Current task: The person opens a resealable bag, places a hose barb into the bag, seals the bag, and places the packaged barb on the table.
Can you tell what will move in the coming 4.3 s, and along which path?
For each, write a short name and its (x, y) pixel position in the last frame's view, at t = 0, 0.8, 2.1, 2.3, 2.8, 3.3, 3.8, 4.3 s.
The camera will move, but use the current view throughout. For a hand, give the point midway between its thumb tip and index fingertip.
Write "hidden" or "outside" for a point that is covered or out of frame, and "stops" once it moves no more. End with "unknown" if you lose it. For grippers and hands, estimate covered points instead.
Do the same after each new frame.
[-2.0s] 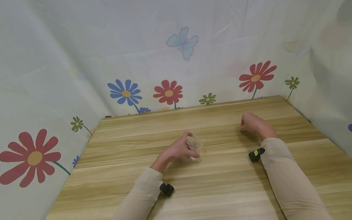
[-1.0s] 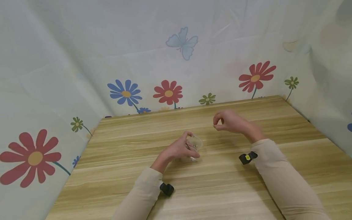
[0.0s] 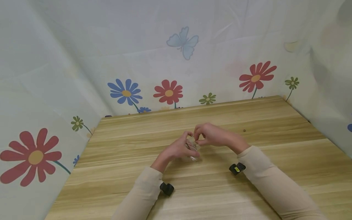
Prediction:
right hand: (192, 141) (192, 143) (228, 126) (232, 125) (239, 129) (240, 130) (240, 130) (237, 129)

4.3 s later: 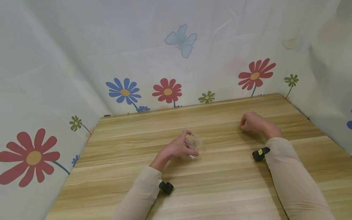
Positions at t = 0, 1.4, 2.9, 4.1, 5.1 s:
right hand: (237, 127) (206, 133) (191, 141) (191, 141) (194, 145)

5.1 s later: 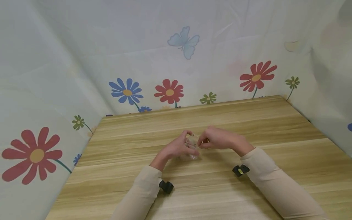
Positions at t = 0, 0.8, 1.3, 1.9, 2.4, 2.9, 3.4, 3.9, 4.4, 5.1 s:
clear resealable plastic bag: (193, 147) (197, 145) (195, 139) (192, 136) stops
left hand: (192, 142) (186, 132) (183, 127) (179, 125) (185, 128) (189, 128) (188, 126) (188, 126) (187, 125) (184, 125)
right hand: (195, 146) (199, 134) (197, 128) (197, 122) (192, 125) (190, 127) (191, 127) (190, 127) (192, 125) (194, 126)

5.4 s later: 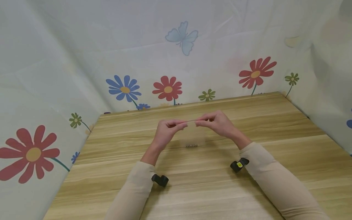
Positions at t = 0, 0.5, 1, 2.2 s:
clear resealable plastic bag: (192, 134) (192, 135) (194, 136) (195, 153)
left hand: (182, 123) (181, 124) (180, 127) (179, 137)
right hand: (194, 123) (194, 123) (197, 127) (200, 138)

